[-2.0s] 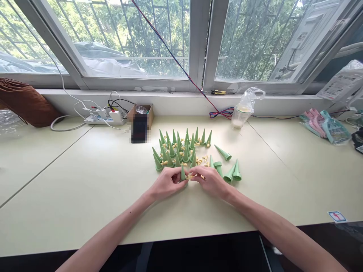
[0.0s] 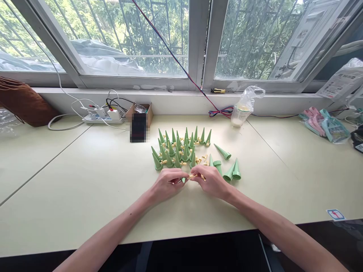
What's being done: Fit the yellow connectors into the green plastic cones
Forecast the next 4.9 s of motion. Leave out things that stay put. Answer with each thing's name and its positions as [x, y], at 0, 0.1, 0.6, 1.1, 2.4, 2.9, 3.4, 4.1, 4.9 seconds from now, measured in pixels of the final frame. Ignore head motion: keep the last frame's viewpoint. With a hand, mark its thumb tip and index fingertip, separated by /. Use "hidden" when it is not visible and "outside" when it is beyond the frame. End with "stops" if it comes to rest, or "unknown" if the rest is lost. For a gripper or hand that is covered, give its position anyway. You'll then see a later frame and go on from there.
green plastic cone: [183, 180] [183, 180] [183, 180] [183, 179] [182, 179] [182, 179] [183, 177] [183, 177] [182, 169]
yellow connector: [191, 177] [191, 177] [190, 178] [190, 178] [190, 177] [190, 176] [190, 174] [191, 175] [189, 169]
left hand: [187, 178]/[190, 180] [186, 178]/[190, 180] [187, 178]/[190, 181] [187, 178]/[189, 180] [188, 178]/[190, 178] [187, 178]/[190, 178] [187, 177]/[189, 178] [188, 178]/[189, 178] [187, 173]/[186, 173]
right hand: [191, 177]/[191, 176] [191, 176]/[192, 177] [192, 175]/[193, 179] [193, 176]/[194, 180] [191, 175]/[192, 179] [192, 177]/[193, 179] [190, 176]/[190, 176] [191, 176]/[191, 178] [197, 166]/[195, 169]

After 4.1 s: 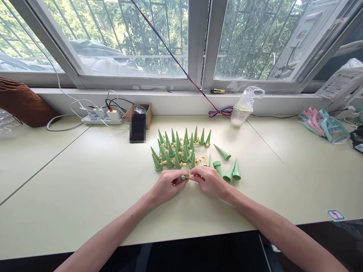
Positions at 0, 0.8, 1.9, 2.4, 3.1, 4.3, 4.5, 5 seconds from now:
green plastic cone: [183, 178] [182, 170] [181, 166] stops
yellow connector: [191, 176] [189, 170] [186, 166] stops
green plastic cone: [211, 162] [211, 162] [211, 162] [211, 162] [210, 169] [210, 168] [210, 167] [195, 180]
left hand: [188, 179]/[189, 179] [187, 174]/[186, 174] [184, 172]/[180, 174] [186, 176]/[174, 185] [191, 183]/[179, 194] [190, 184]/[188, 193] [191, 185]/[191, 190] [194, 188]/[195, 175]
right hand: [191, 176]/[191, 178] [197, 167]/[195, 170] [207, 154]/[208, 161] [211, 151]/[216, 157] [207, 158]/[208, 157] [210, 158]/[209, 154] [211, 156]/[211, 151] [198, 170]/[197, 164]

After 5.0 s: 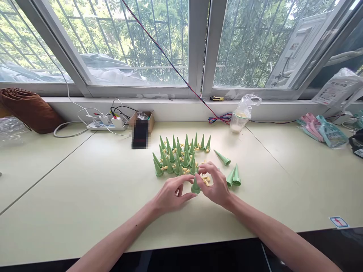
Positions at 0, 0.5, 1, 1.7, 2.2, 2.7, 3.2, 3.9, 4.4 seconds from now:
green plastic cone: [196, 185] [191, 177] [190, 177] [187, 183] [187, 183] [189, 185] [188, 184] [189, 179] [186, 177]
yellow connector: hidden hidden hidden hidden hidden [204, 166] [204, 166] [203, 165] [197, 169]
left hand: [195, 193]/[195, 180] [191, 185]/[193, 177] [192, 184]/[192, 177] [194, 190]/[191, 187] [194, 190]/[192, 185] [196, 192]/[194, 187] [195, 191]/[195, 188] [193, 185]/[195, 181] [188, 177]/[193, 177]
right hand: [199, 175]/[198, 169] [203, 170]/[199, 171] [206, 163]/[211, 174] [206, 163]/[204, 162] [210, 167]/[203, 168] [209, 168]/[202, 170] [208, 167]/[205, 173] [207, 165]/[204, 167] [200, 170]/[197, 171]

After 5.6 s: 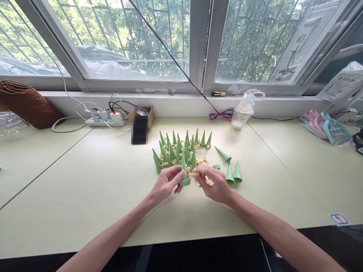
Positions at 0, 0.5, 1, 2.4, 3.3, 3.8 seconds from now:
left hand: [186, 172]/[190, 177] [188, 172]/[191, 177] [186, 176]/[188, 177] [188, 181]/[190, 180] [190, 184]/[190, 180] [190, 185]/[192, 180]

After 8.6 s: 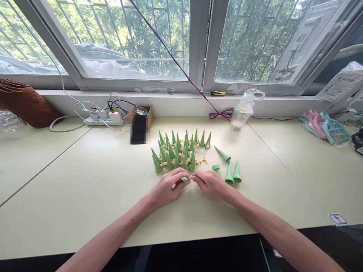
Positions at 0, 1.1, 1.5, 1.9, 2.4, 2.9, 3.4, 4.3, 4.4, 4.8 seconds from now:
right hand: [193, 177]/[195, 184] [192, 177]/[196, 184] [192, 177]/[194, 187] [192, 176]/[192, 182] [193, 175]/[189, 175] [192, 176]/[190, 178] [190, 180]/[187, 174] [191, 178]/[189, 181] stops

